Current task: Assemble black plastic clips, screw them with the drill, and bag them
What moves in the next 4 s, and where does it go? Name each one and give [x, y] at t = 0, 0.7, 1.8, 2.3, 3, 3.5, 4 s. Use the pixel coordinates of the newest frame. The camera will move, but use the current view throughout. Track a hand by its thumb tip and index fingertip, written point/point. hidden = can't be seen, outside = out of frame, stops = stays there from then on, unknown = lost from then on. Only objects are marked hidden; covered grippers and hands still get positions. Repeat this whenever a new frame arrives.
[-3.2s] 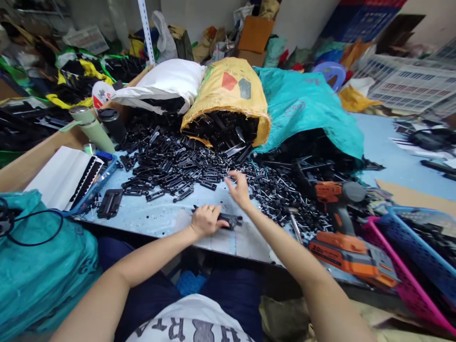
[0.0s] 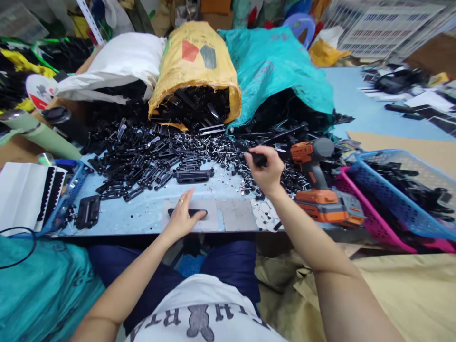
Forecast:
short black plastic link: [177, 215] hidden hidden [187, 222] stops
forked black plastic bar: [259, 161] [224, 229] [227, 208] [227, 208] [227, 208] [227, 208] [223, 211]
small metal pin: hidden hidden hidden [189, 191] [172, 208] stops
small metal pin: hidden hidden hidden hidden hidden [213, 147] [210, 200]
left hand: [202, 210]/[195, 189] [197, 217]/[204, 210] [234, 174]/[237, 175] [195, 195]/[192, 191] [178, 208]/[176, 209] [181, 208]/[179, 205] [177, 209]/[179, 207]
right hand: [247, 158]/[250, 150] [217, 234]/[220, 228] unknown

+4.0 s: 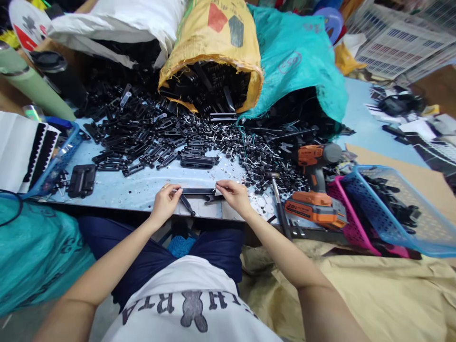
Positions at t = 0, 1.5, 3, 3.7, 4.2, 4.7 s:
long black plastic clip cover: [197, 192] [197, 193] [193, 169] stops
long black plastic clip cover: hidden hidden [211, 126] [210, 186] [206, 191] [198, 189]
short black plastic link: hidden hidden [157, 156] [191, 185] [195, 184] [184, 192]
left hand: [181, 190]/[182, 188] [207, 206]/[207, 192] [167, 160]/[166, 159] [191, 188]/[195, 179] [195, 185]/[198, 171] [189, 190]/[183, 173]
right hand: [217, 188]/[216, 187] [219, 206]/[226, 196] [211, 136]/[211, 124] [205, 186]/[201, 175] [205, 188]/[201, 170] [230, 144]/[229, 137]

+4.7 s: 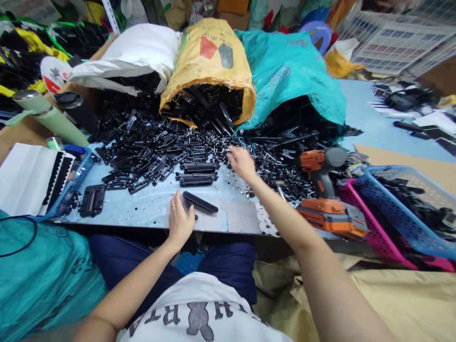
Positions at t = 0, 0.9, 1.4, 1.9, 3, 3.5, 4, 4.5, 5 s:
long black plastic clip cover: [200, 202] [194, 207] [194, 209] [193, 211] [206, 207] [206, 207] [203, 208] [202, 206] [201, 204]
short black plastic link: [185, 206] hidden hidden hidden [200, 217] [200, 217] [194, 218] [193, 217] [188, 215]
forked black plastic bar: hidden [223, 213] [227, 216] [226, 220] [236, 219] [236, 219] [230, 218] [230, 219] [230, 227]
small metal pin: hidden hidden hidden hidden hidden [246, 175] [220, 205] [217, 208] hidden
left hand: [191, 204]/[185, 187] [207, 210]/[207, 201] [214, 226]/[209, 206] [215, 230]/[209, 209] [238, 169]/[239, 171] [186, 196]/[186, 193] [186, 203]/[191, 196] [185, 203]/[191, 195] [197, 216]/[192, 220]
right hand: [229, 156]/[228, 149] [218, 220]/[222, 213] [218, 222]/[223, 217] [220, 224]/[223, 220] [245, 206]/[241, 201] [245, 178]/[241, 174] [222, 203]/[221, 204] [220, 209]/[217, 208] [193, 210]/[187, 198]

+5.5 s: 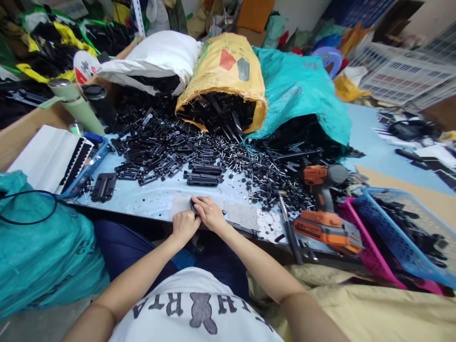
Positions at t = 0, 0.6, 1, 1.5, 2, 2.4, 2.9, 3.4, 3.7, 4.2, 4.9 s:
long black plastic clip cover: [204, 208] [209, 208] [210, 218] [224, 232] [206, 200] [206, 201] [203, 181] stops
forked black plastic bar: [236, 227] [237, 220] [237, 227] [236, 236] [212, 203] [211, 203] hidden hidden hidden hidden hidden
long black plastic clip cover: hidden hidden hidden hidden hidden hidden hidden [227, 124] [229, 169] [228, 210] [222, 206]
short black plastic link: hidden hidden hidden hidden hidden hidden hidden [175, 161] [170, 167] [198, 204] [206, 196]
left hand: [200, 214]/[196, 219] [222, 223]/[219, 209] [219, 219]/[210, 216] [224, 245]/[226, 217] [217, 213]/[218, 196] [216, 212]/[217, 196] [217, 187]/[219, 170] [179, 162]/[174, 165] [175, 170]/[171, 165] [203, 211]/[207, 197] [208, 200]/[212, 191]
right hand: [195, 205]/[190, 197] [227, 225]/[222, 211] [234, 231]/[241, 228] [221, 199]/[210, 192] [208, 163]/[205, 150] [208, 161]/[210, 153] [216, 133]/[218, 129] [227, 129]/[226, 134] [224, 179]/[221, 167] [232, 218]/[233, 203] [215, 206]/[212, 190]

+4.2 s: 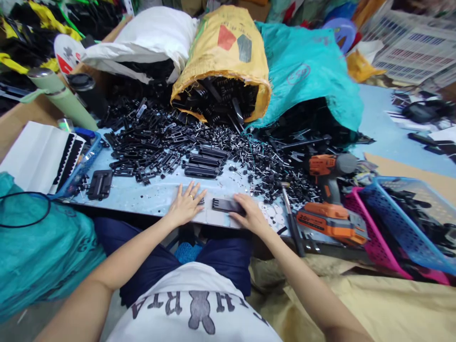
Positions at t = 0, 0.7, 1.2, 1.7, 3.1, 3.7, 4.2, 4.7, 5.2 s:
long black plastic clip cover: [228, 206] [221, 204] [208, 204] [207, 202] [205, 203] stops
short black plastic link: [197, 201] [203, 194] [193, 198] hidden hidden [195, 214] stops
small metal pin: hidden hidden hidden hidden hidden [216, 172] [170, 178] hidden hidden
small metal pin: hidden hidden hidden hidden hidden [237, 179] [224, 205] hidden hidden
left hand: [202, 208]/[205, 194] [206, 198]/[210, 188] [200, 201]/[204, 187] [198, 203]/[209, 196] [227, 209]/[226, 196] [211, 177]/[213, 175] [171, 182]/[173, 178] [180, 159]/[182, 157] [199, 136]/[200, 131]
right hand: [232, 214]/[233, 198] [214, 203]/[210, 187] [241, 167]/[238, 158] [276, 141]/[277, 139] [232, 212]/[233, 207] [234, 183]/[234, 181] [226, 203]/[227, 202] [222, 217]/[221, 206] [222, 219]/[221, 205]

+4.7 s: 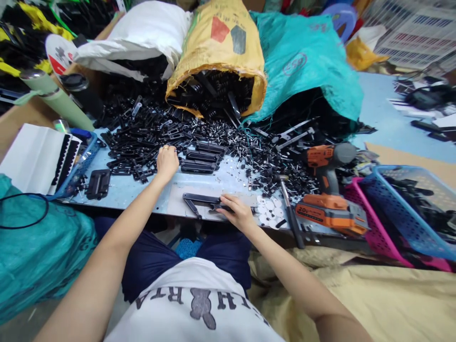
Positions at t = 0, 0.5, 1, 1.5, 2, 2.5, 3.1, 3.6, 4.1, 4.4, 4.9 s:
long black plastic clip cover: [202, 199] [203, 200] [202, 198] [202, 199] [202, 199] [201, 199] [203, 200] [205, 202] [226, 264] [199, 192] [192, 179]
forked black plastic bar: [232, 210] [234, 211] [233, 209] [233, 210] [234, 210] [235, 209] [233, 209] [227, 205] [241, 271] [208, 195] hidden
small metal pin: hidden [197, 121] [183, 160] [183, 191] hidden hidden hidden hidden hidden hidden hidden
left hand: [177, 155]/[179, 152] [196, 131]/[196, 125] [185, 163]/[183, 155] [186, 193]/[184, 190] [184, 198]/[189, 195] [195, 212]/[190, 215] [212, 212]/[211, 201] [214, 212]/[213, 197] [204, 259]/[224, 244] [209, 205]/[211, 190] [152, 162]/[146, 157]
right hand: [220, 210]/[219, 200] [221, 212]/[218, 198] [220, 211]/[218, 199] [220, 212]/[218, 200] [221, 213]/[218, 199] [188, 204]/[182, 195] [220, 213]/[218, 197] [225, 211]/[227, 200] [240, 238]/[215, 228] [213, 153]/[212, 150] [230, 122]/[233, 120]

